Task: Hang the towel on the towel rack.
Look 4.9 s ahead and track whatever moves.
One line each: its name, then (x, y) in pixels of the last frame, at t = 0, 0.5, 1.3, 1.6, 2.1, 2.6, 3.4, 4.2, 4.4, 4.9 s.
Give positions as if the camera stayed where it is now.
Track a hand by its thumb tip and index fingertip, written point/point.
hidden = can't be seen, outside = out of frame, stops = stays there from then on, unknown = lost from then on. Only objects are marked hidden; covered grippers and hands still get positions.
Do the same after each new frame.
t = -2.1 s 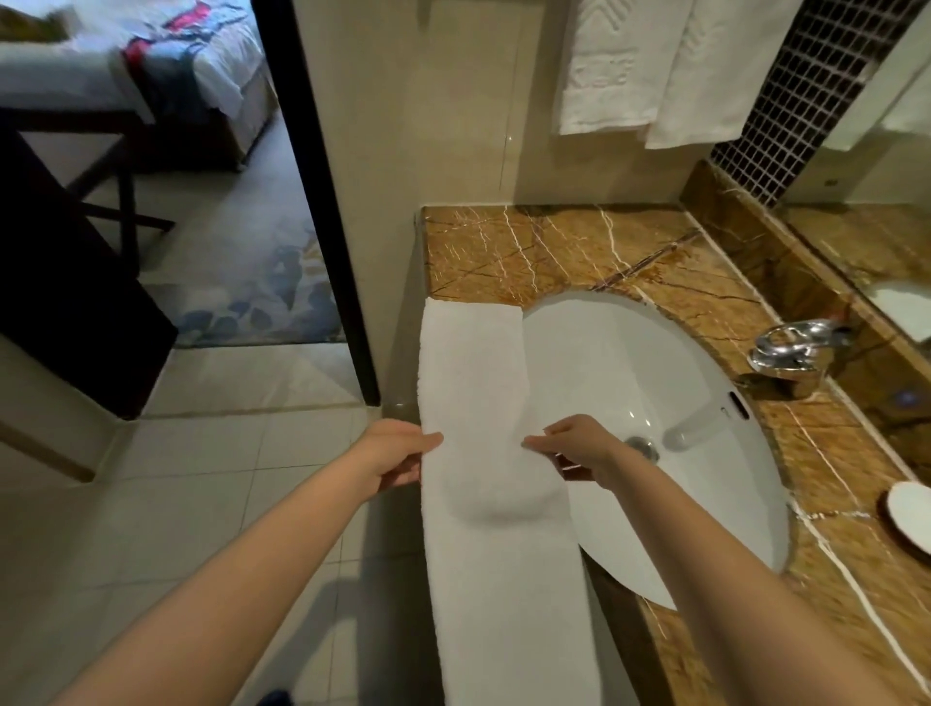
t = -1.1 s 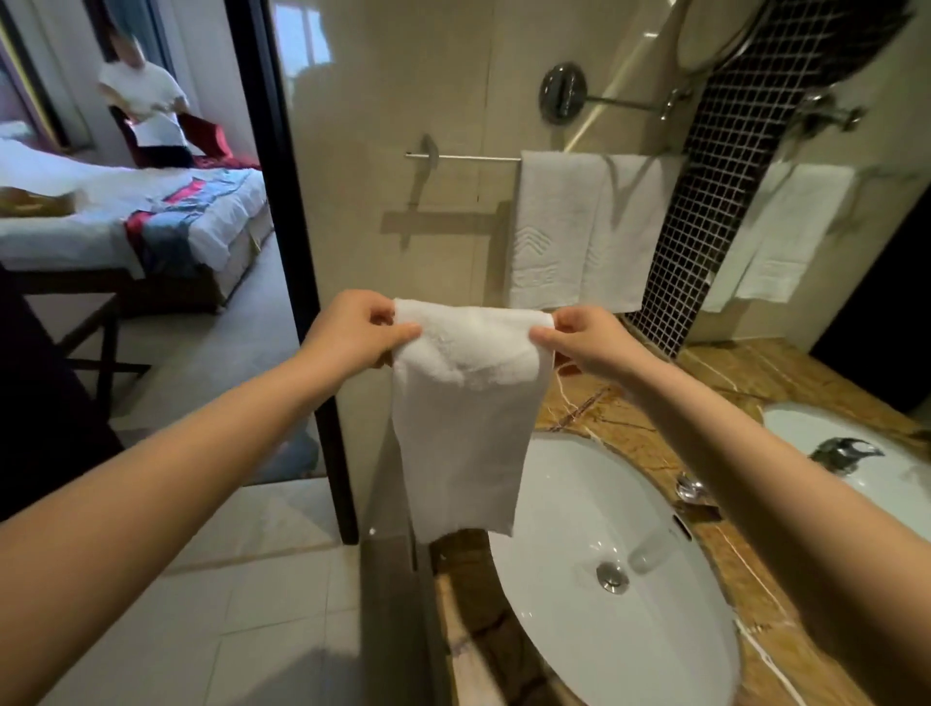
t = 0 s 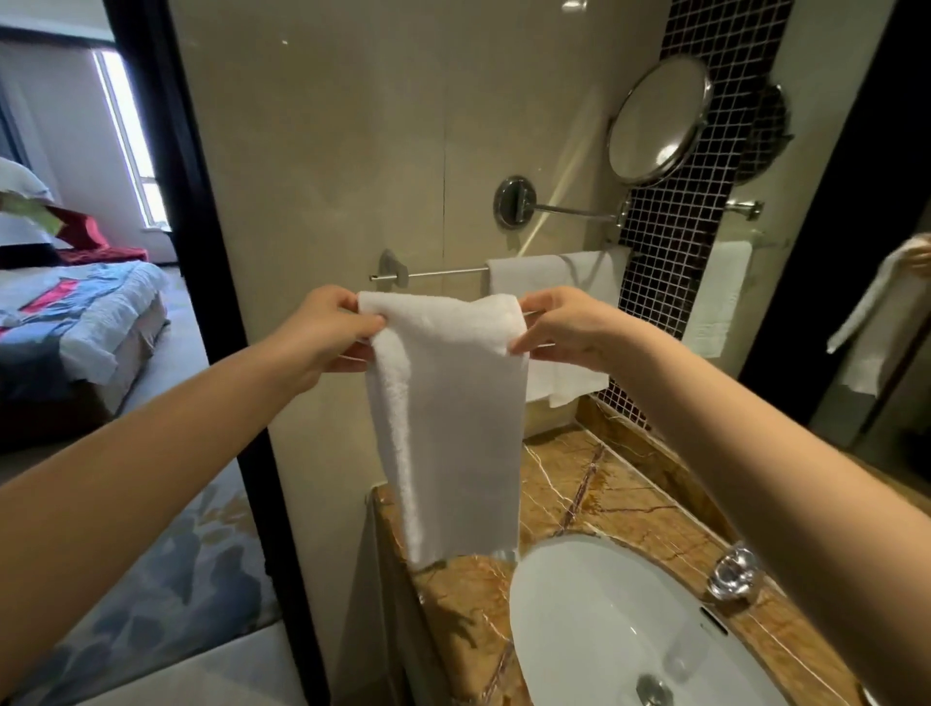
plain white hand towel: (451, 422) (455, 385) (458, 250) (463, 222) (458, 187) (451, 176) (455, 238) (451, 290) (449, 303) (448, 328)
left hand: (383, 319)/(380, 319) (399, 293)/(402, 279) (416, 138)/(406, 127) (425, 104)/(417, 92) (420, 58)/(409, 44) (415, 44)/(404, 30) (422, 134)/(416, 125) (419, 201)/(410, 191) (419, 221)/(410, 213) (419, 256)/(406, 252)
right hand: (509, 351)/(495, 326) (495, 272)/(510, 275) (503, 137)/(505, 152) (508, 110)/(508, 121) (505, 65)/(507, 73) (499, 64)/(499, 66) (500, 141)/(500, 147) (490, 202)/(505, 215) (488, 223)/(504, 236) (483, 254)/(496, 262)

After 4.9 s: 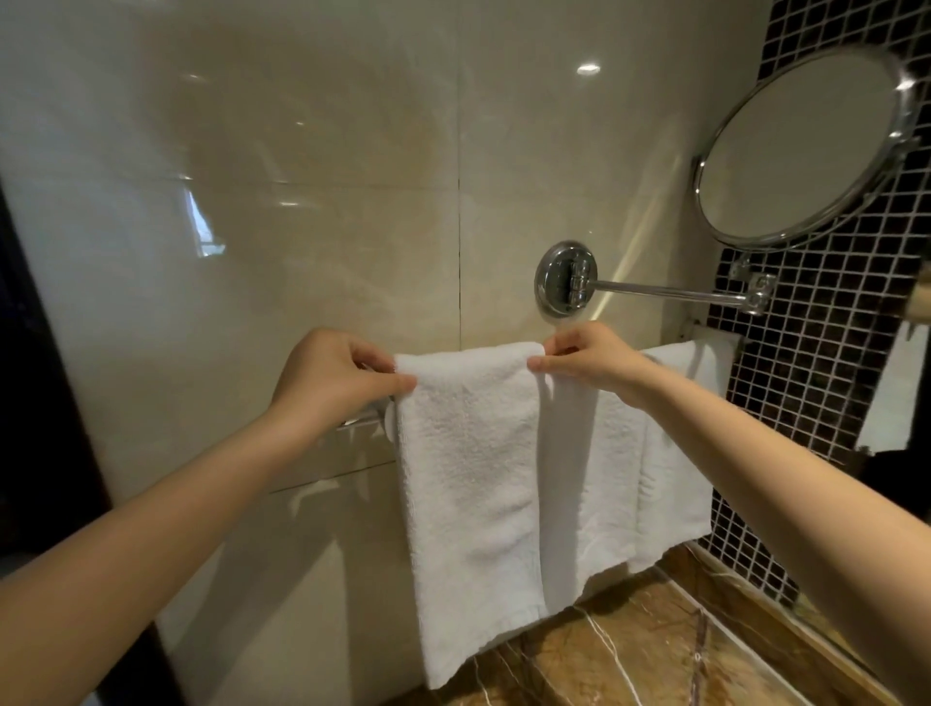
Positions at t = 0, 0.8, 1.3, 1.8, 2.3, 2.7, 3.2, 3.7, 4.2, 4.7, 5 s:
left hand: (418, 380)/(395, 375) (412, 414)/(417, 394) (435, 474)/(419, 462) (423, 447)/(433, 480) (422, 452)/(394, 491) (428, 458)/(398, 492) (421, 515)/(388, 550) (440, 581)/(430, 579) (449, 609)/(436, 593) (459, 666)/(443, 650) (470, 677)/(433, 668)
right hand: (525, 363)/(547, 375) (524, 385)/(522, 366) (531, 432)/(525, 440) (516, 443)/(513, 461) (511, 426)/(506, 426) (514, 425)/(529, 456) (512, 494)/(533, 526) (507, 551)/(506, 544) (510, 583)/(519, 601) (507, 629)/(515, 632) (510, 642)/(511, 623)

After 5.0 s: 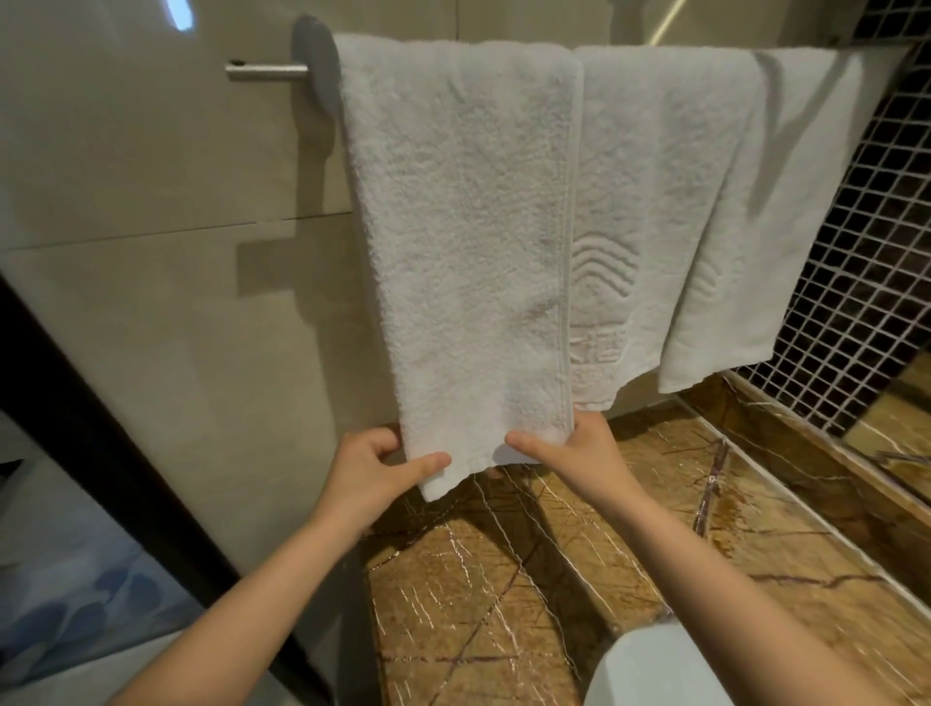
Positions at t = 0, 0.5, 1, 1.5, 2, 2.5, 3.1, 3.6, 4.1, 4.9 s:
plain white hand towel: (465, 262) (469, 260) (470, 262) (465, 259) (466, 260) (460, 258) (447, 277) (446, 287) stops
left hand: (455, 459)/(419, 456) (432, 456)/(423, 456) (448, 466)/(431, 459) (434, 448)/(427, 436) (429, 444)/(389, 406) (404, 427)/(361, 377) (620, 103)/(631, 37) (601, 93)/(605, 38) (606, 82)/(612, 57) (774, 71)/(790, 44)
right hand: (507, 434)/(510, 417) (515, 428)/(511, 420) (527, 439)/(530, 448) (532, 426)/(561, 464) (531, 413)/(557, 394) (525, 401)/(525, 401) (548, 375)/(532, 392) (529, 370)/(507, 371) (541, 390)/(522, 390) (649, 361)/(625, 360)

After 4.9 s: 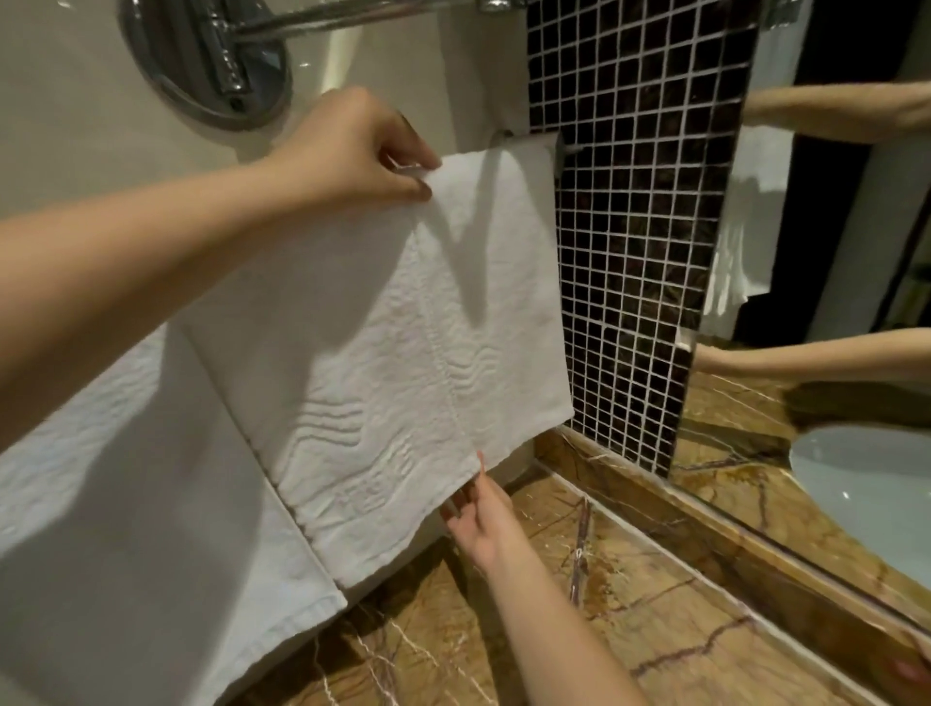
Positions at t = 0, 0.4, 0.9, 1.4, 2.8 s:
plain white hand towel: (138, 509) (138, 509) (138, 509) (110, 496) (42, 501)
left hand: (421, 184)/(432, 154) (424, 180)/(438, 145) (215, 226)/(216, 184) outside (262, 210)/(272, 189)
right hand: (466, 457)/(448, 459) (456, 473)/(451, 473) (410, 554)/(398, 549) (43, 295)/outside (456, 175)/(432, 158)

